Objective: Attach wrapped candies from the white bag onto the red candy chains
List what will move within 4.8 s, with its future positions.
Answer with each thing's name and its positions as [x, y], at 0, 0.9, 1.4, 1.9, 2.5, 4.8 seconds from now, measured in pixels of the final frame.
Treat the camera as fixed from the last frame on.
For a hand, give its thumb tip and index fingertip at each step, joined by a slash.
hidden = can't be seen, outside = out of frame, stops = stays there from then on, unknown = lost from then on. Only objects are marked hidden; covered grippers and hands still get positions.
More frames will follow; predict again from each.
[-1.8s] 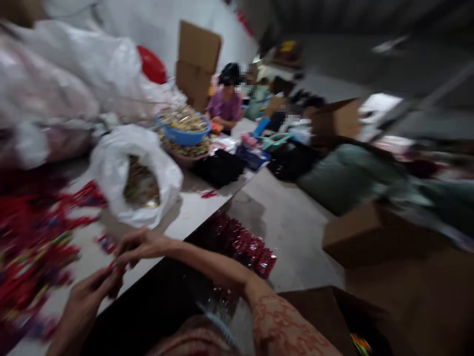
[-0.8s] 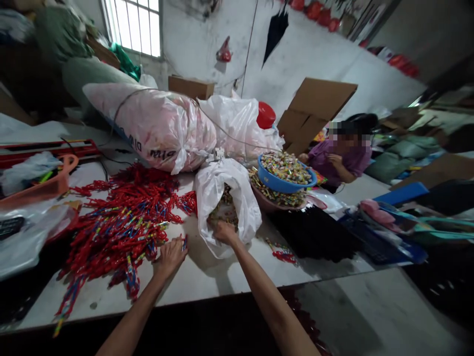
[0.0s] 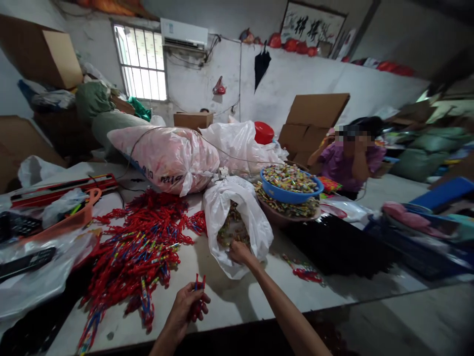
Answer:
red and blue candy chain: [198, 300] [219, 295] [214, 296] [206, 300] [194, 273] hidden
wrapped candy sticks: hidden [234, 277] [230, 282] [219, 282] [205, 263] [225, 250]
left hand: [205, 286]/[202, 289] [220, 292]/[216, 304] [214, 295]/[212, 310] unknown
right hand: [232, 249]/[230, 249] [228, 289]/[224, 285] [223, 293]/[221, 292] [211, 290]/[213, 292] [200, 262]/[203, 267] [223, 252]/[222, 247]

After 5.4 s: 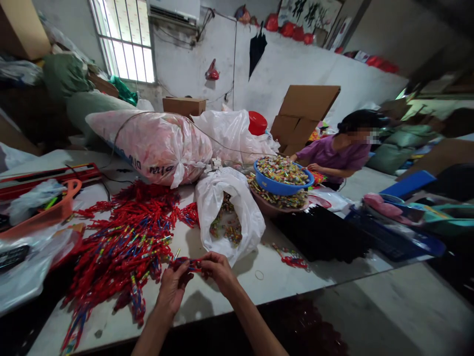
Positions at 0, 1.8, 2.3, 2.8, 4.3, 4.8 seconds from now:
red and blue candy chain: hidden hidden [171, 222] [184, 275] [187, 276] [179, 246]
bunch of wrapped candy sticks: hidden hidden hidden [225, 229] [203, 255] [212, 262]
left hand: [190, 261]/[184, 259] [158, 228]/[159, 216] [171, 223]/[171, 225] [190, 263]/[189, 263] [194, 274]/[193, 276] [175, 230]/[173, 230]
right hand: [199, 262]/[201, 261] [207, 234]/[206, 230] [224, 235]/[223, 233] [222, 222]/[220, 227] [200, 254]/[204, 254] [208, 265]/[212, 261]

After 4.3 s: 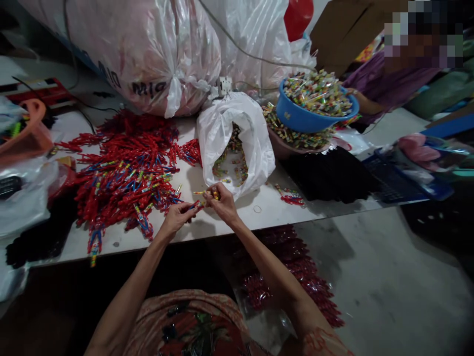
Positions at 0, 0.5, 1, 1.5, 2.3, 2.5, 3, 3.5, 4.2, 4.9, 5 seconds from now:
red and blue candy chain: [192, 209] [183, 184] hidden hidden hidden hidden hidden hidden hidden hidden hidden
red and blue candy chain: hidden hidden [187, 200] [183, 210] [179, 205] [175, 195] [182, 196] hidden hidden hidden hidden
red and blue candy chain: hidden hidden hidden hidden hidden hidden hidden [186, 201] [179, 226] [184, 219] [185, 221]
bunch of wrapped candy sticks: [208, 193] [218, 199] [216, 207] [203, 215] [207, 208] [202, 202] [214, 201] [203, 204] [196, 229] [195, 211] [196, 212]
left hand: [199, 208]/[198, 209] [177, 168]/[175, 168] [191, 195]/[186, 193] [189, 204]/[180, 203] [190, 203]/[181, 202] [183, 190]/[174, 185] [174, 160]/[178, 162] [187, 187]/[186, 189] [186, 226]/[188, 226] [191, 220]/[192, 224] [190, 223]/[191, 225]
right hand: [205, 192]/[210, 192] [214, 201]/[218, 198] [213, 204]/[215, 206] [199, 209]/[202, 208] [196, 209]/[202, 205] [196, 197]/[199, 198] [207, 200]/[204, 198] [201, 200]/[199, 199] [189, 229]/[182, 221] [194, 209]/[199, 207] [192, 209]/[197, 209]

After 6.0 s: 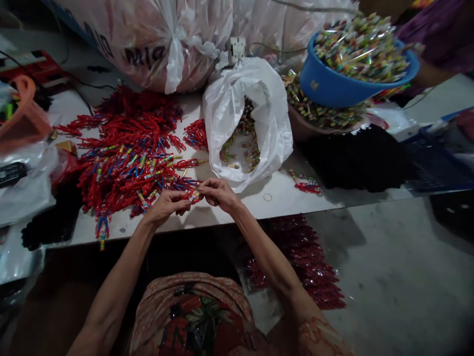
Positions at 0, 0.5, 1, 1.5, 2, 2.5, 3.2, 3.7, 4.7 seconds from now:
red and blue candy chain: [185, 201] [176, 178] hidden hidden hidden hidden hidden hidden hidden
red and blue candy chain: hidden hidden hidden [197, 221] [188, 215] [190, 222] [176, 217] [192, 189] hidden
bunch of wrapped candy sticks: [200, 193] [208, 187] [207, 200] [207, 215] [195, 203] [196, 210] hidden hidden hidden
left hand: [193, 202]/[189, 208] [183, 178]/[183, 172] unknown
right hand: [198, 187]/[201, 190] [201, 188]/[200, 183] [221, 201]/[218, 201] [206, 217]/[198, 206] [190, 204]/[197, 196] [192, 221]/[198, 210] [178, 216]/[178, 216] [192, 196]/[195, 197] [157, 198]/[159, 197]

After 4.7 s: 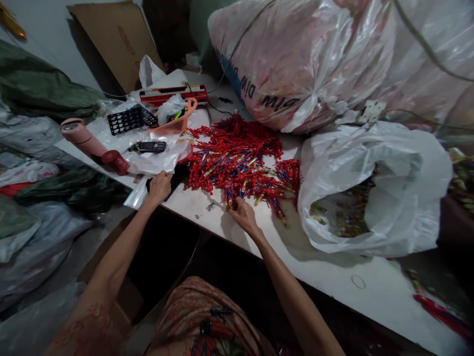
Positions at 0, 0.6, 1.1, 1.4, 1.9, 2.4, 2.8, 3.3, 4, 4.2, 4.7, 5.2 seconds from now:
black perforated plastic tray: [175, 178] [196, 191] [237, 231] [235, 226] [238, 228] stops
red and blue candy chain: [230, 192] [240, 197] [244, 207] [241, 204] [221, 211] [212, 214] [212, 215] [217, 211] [212, 212] [213, 213] [219, 216] hidden
red and blue candy chain: hidden hidden hidden hidden hidden hidden [236, 194] [221, 206] [216, 207] [217, 208] [223, 210] hidden
red and blue candy chain: hidden hidden hidden hidden hidden hidden hidden hidden [246, 199] [242, 204] [225, 207] [224, 209]
left hand: [168, 182]/[172, 176] [184, 195]/[191, 190] [221, 233]/[227, 224] [220, 223]/[222, 209] [213, 219]/[216, 204] [216, 221]/[217, 205] [211, 220]/[213, 208] [228, 207]/[230, 194] [224, 206]/[226, 204] [224, 207]/[226, 205] [230, 209]/[231, 195] [224, 207]/[227, 194]
right hand: [231, 207]/[233, 207] [236, 213]/[239, 212] [244, 221]/[245, 217] [234, 218]/[234, 211] [214, 215]/[214, 215] [224, 214]/[221, 211] [226, 209]/[228, 206] [218, 213]/[217, 210] [250, 204]/[246, 199] [231, 206]/[232, 207] [229, 211]/[226, 205] [255, 205]/[254, 198]

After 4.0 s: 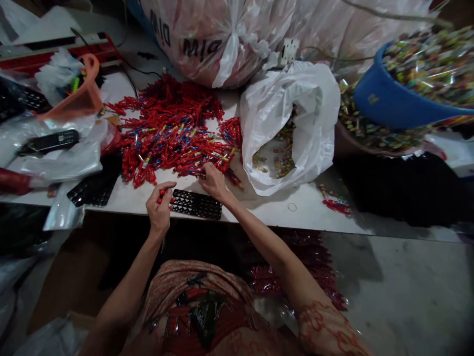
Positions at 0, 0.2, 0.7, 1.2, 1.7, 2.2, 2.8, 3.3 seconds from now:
red and blue candy chain: [159, 200] [161, 200] [167, 201] hidden hidden hidden [176, 206] [179, 207]
red and blue candy chain: [197, 172] [194, 179] [175, 189] [171, 191] hidden hidden hidden hidden
red and blue candy chain: hidden hidden hidden [204, 163] [185, 191] [176, 189] hidden hidden
red and blue candy chain: hidden hidden hidden hidden hidden [199, 185] [174, 185] hidden
left hand: [170, 189]/[173, 185] [171, 190]/[173, 186] [176, 190]/[173, 175] [170, 190]/[170, 175] [174, 187]/[173, 172] [175, 188]/[173, 171] [172, 186]/[170, 169] [177, 186]/[179, 171]
right hand: [201, 176]/[197, 172] [183, 185]/[185, 185] [184, 190]/[180, 184] [205, 175]/[204, 168] [182, 205]/[186, 191] [191, 204]/[192, 191] [196, 194]/[189, 184] [194, 188]/[193, 185]

